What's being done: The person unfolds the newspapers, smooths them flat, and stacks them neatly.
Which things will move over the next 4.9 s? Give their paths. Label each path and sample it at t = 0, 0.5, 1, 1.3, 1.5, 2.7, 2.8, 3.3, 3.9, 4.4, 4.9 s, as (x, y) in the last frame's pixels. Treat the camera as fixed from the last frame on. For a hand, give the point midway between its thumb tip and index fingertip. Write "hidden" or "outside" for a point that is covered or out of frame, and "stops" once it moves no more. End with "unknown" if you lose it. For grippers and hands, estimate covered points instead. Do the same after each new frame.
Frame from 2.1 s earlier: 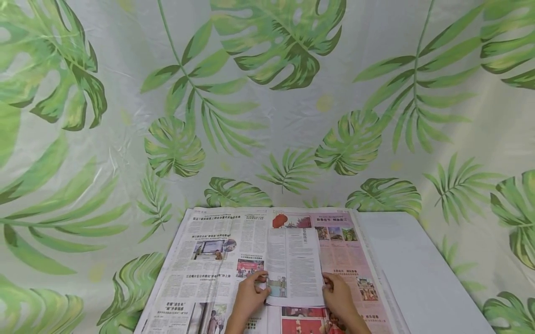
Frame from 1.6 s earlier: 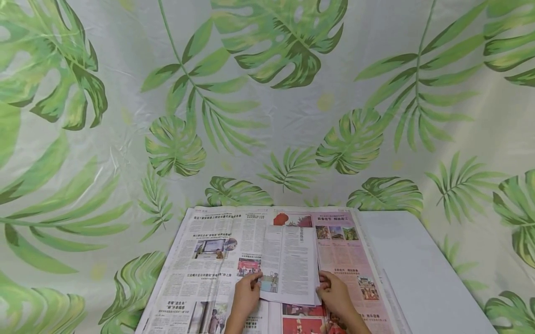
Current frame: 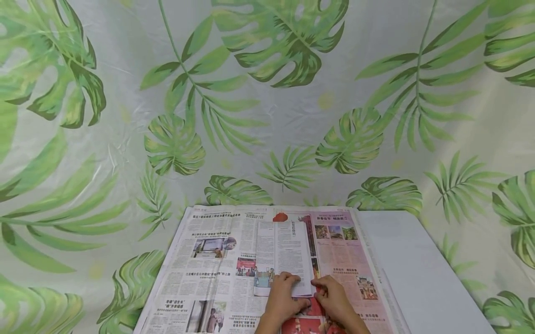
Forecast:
left hand: (308, 288) (312, 286) (313, 282) (314, 281) (315, 283) (310, 282) (309, 282) (308, 286) (302, 281) (292, 274) (280, 269)

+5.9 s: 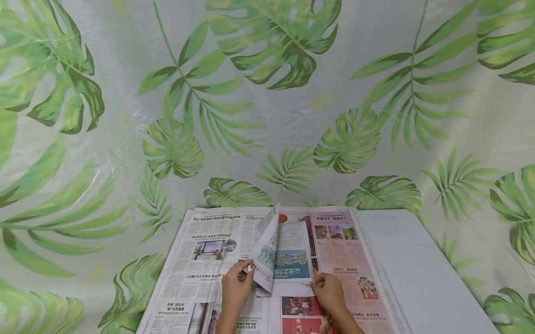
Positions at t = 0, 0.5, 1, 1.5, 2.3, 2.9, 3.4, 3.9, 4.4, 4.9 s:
left hand: (257, 263) (250, 262) (245, 263) (242, 264) (237, 270) (233, 280) (234, 283) (235, 285) stops
right hand: (316, 282) (322, 282) (328, 284) (336, 286) (342, 287) (345, 290) stops

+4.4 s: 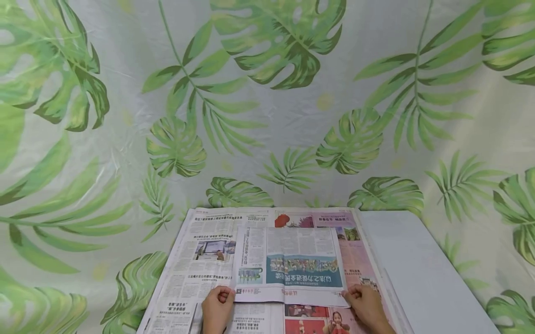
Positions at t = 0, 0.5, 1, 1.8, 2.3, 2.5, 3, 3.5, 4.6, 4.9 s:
newspaper with red masthead and teal picture: (289, 263) (289, 265) (289, 265) (290, 266) (289, 265) (289, 265) (289, 264) (289, 266) (290, 273) (290, 275)
left hand: (236, 290) (236, 288) (239, 286) (242, 280) (244, 275) (243, 273) (243, 272) (238, 271) (231, 269) (229, 267)
right hand: (347, 293) (348, 293) (350, 293) (351, 287) (349, 276) (344, 275) (342, 275) (348, 275) (353, 274) (353, 273)

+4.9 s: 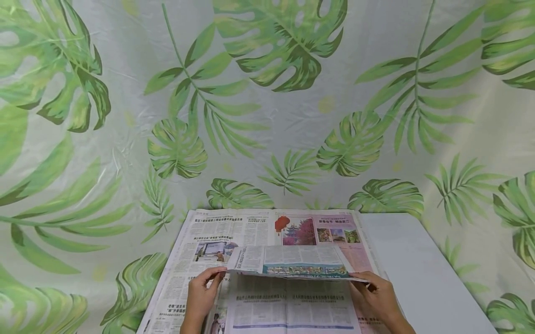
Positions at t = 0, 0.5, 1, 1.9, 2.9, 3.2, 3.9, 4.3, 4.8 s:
newspaper with red masthead and teal picture: (290, 276) (290, 280) (290, 283) (289, 280) (287, 275) (288, 274) (287, 271) (286, 270) (285, 265)
left hand: (230, 269) (228, 265) (225, 261) (226, 248) (233, 255) (235, 255) (235, 249) (234, 244) (235, 249)
right hand: (353, 276) (355, 275) (357, 273) (346, 266) (344, 256) (344, 256) (341, 260) (339, 259) (338, 257)

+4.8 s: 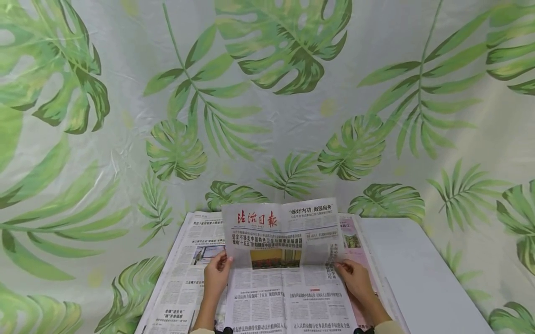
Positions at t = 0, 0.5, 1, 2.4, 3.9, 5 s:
left hand: (234, 253) (234, 256) (236, 255) (238, 257) (241, 266) (242, 268)
right hand: (338, 262) (340, 262) (341, 262) (343, 268) (348, 284) (348, 291)

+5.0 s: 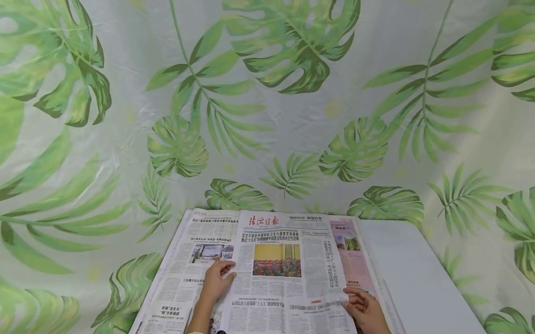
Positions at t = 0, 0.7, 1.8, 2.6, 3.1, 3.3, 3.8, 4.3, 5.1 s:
left hand: (240, 267) (255, 270) (291, 282) (314, 278) (323, 276) (326, 276) (328, 280) (326, 281) (312, 269)
right hand: (346, 292) (345, 287) (341, 285) (334, 277) (329, 276) (328, 278) (328, 283) (326, 285) (330, 291)

